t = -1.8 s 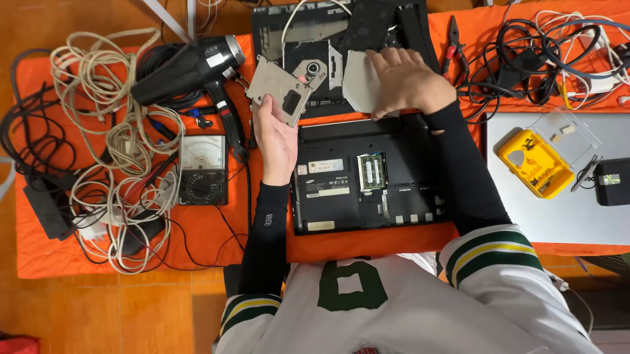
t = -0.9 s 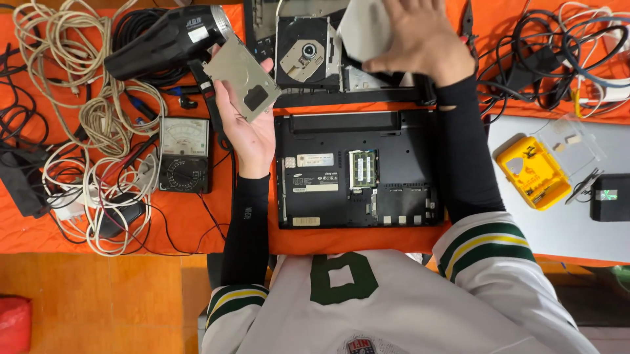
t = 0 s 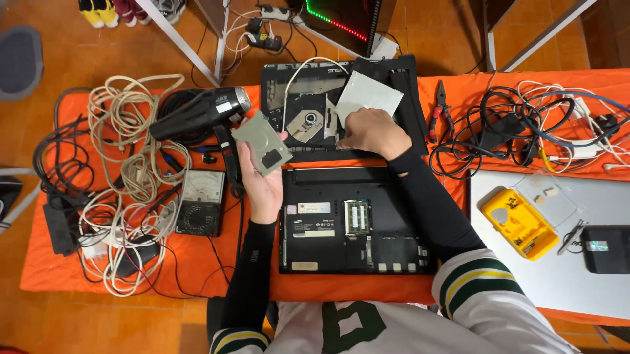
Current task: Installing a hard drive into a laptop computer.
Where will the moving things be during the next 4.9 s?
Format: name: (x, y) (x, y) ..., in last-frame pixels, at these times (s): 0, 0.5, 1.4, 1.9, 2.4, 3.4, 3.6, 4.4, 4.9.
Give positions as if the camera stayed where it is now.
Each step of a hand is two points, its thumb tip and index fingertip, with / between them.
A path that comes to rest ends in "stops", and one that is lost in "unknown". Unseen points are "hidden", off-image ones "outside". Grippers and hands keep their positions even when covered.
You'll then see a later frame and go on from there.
hard drive in metal caddy: (262, 143) (267, 145) (288, 150) (298, 156) (300, 157) (301, 159) (300, 158) (305, 155) (308, 156)
small black drive connector: hidden hidden (363, 85) (368, 95) (368, 85) (333, 109) (332, 110) (324, 116) (318, 119)
left hand: (240, 145)/(249, 119) (246, 145)/(257, 119) (269, 144)/(280, 121) (279, 148)/(294, 125) (284, 148)/(298, 127) (283, 149)/(299, 128) (282, 148)/(298, 126) (287, 146)/(302, 124) (283, 146)/(303, 123)
right hand: (339, 149)/(355, 141) (343, 151)/(352, 143) (361, 99)/(363, 89) (366, 104)/(365, 93) (366, 97)/(360, 81) (340, 119)/(334, 101) (338, 121)/(333, 104) (331, 123)/(325, 110) (329, 125)/(322, 111)

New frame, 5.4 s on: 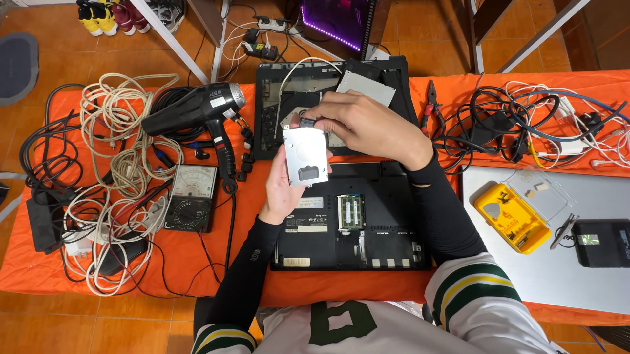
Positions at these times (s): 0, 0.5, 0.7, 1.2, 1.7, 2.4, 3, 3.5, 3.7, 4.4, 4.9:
hard drive in metal caddy: (306, 155) (310, 157) (312, 157) (313, 156) (312, 156) (318, 158) (304, 146) stops
small black drive connector: (307, 122) (308, 118) (311, 121) (311, 126) (310, 125) (318, 132) (319, 118) (321, 123) (324, 123) (319, 127) (316, 127)
left hand: (280, 147)/(316, 138) (285, 146)/(322, 142) (286, 147)/(324, 143) (288, 146)/(321, 142) (286, 147)/(320, 142) (296, 156)/(327, 150) (324, 160)/(289, 128) stops
right hand: (315, 130)/(304, 116) (317, 127)/(306, 112) (320, 127)/(309, 112) (320, 131)/(307, 117) (319, 130)/(309, 119) (326, 132)/(314, 126) (326, 120)/(319, 107) (326, 122)/(320, 112) (329, 122)/(320, 114) (324, 127)/(315, 118) (319, 126)/(315, 118)

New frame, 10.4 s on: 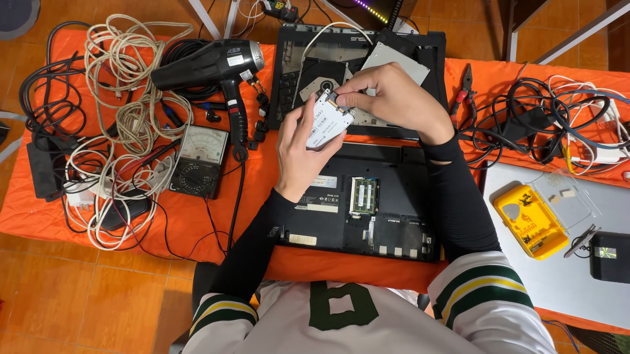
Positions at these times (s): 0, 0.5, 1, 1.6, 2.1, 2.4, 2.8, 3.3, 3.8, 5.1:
hard drive in metal caddy: (328, 121) (324, 122) (326, 124) (310, 120) (304, 124) (303, 125) (304, 127) stops
small black drive connector: (339, 100) (332, 99) (324, 97) hidden hidden hidden hidden hidden hidden hidden
left hand: (340, 133)/(315, 96) (336, 130)/(313, 95) (319, 116)/(317, 99) (288, 108)/(300, 95) (275, 120)/(314, 107) (283, 121)/(309, 107) (290, 123)/(312, 110) (293, 124)/(311, 111) (295, 123)/(312, 110) (298, 125)/(316, 115)
right hand: (338, 103)/(334, 93) (332, 105)/(328, 96) (332, 98)/(328, 91) (322, 154)/(304, 75) (314, 160)/(294, 81) (317, 174)/(293, 81) (311, 169)/(291, 83) (310, 172)/(295, 86) (311, 171)/(297, 88) (312, 170)/(300, 91)

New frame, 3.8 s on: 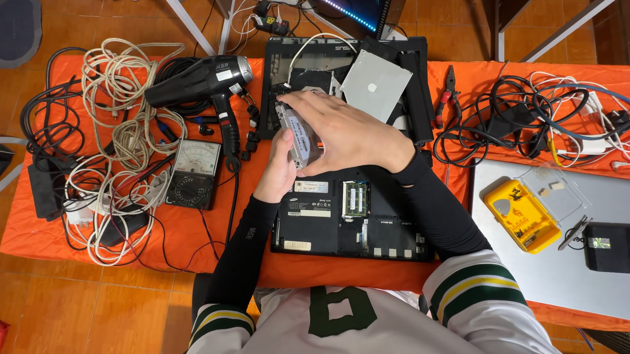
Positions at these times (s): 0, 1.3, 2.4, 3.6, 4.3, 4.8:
hard drive in metal caddy: (295, 135) (298, 136) (294, 138) (287, 130) (283, 125) (280, 124)
left hand: (286, 131)/(303, 117) (289, 132)/(308, 121) (287, 135)/(305, 122) (281, 129)/(299, 119) (281, 126)/(283, 102) (273, 124)/(282, 104)
right hand: (302, 176)/(282, 98) (303, 176)/(286, 100) (306, 176)/(280, 100) (300, 165)/(274, 93) (304, 147)/(277, 109) (307, 149)/(280, 104)

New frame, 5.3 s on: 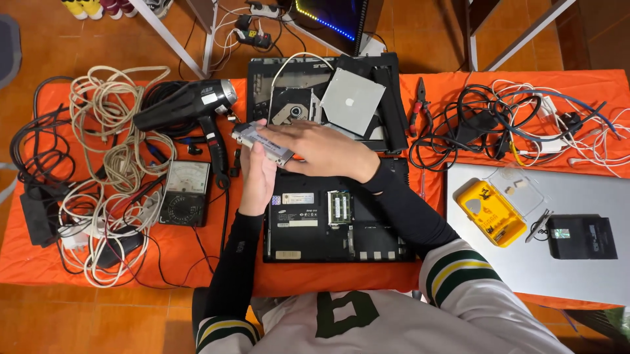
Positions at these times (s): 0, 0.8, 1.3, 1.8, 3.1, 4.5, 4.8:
hard drive in metal caddy: (263, 145) (272, 115) (282, 117) (336, 125) (393, 227) (395, 223) (397, 222)
left hand: (255, 144)/(263, 121) (258, 133)/(263, 124) (270, 134)/(274, 134) (315, 160)/(310, 128) (372, 244)/(369, 205) (369, 239)/(379, 227) (372, 241)/(381, 227)
right hand: (286, 166)/(258, 129) (287, 125)/(285, 101) (296, 157)/(276, 85) (339, 157)/(353, 115) (392, 250)/(390, 208) (394, 244)/(394, 212) (415, 240)/(425, 212)

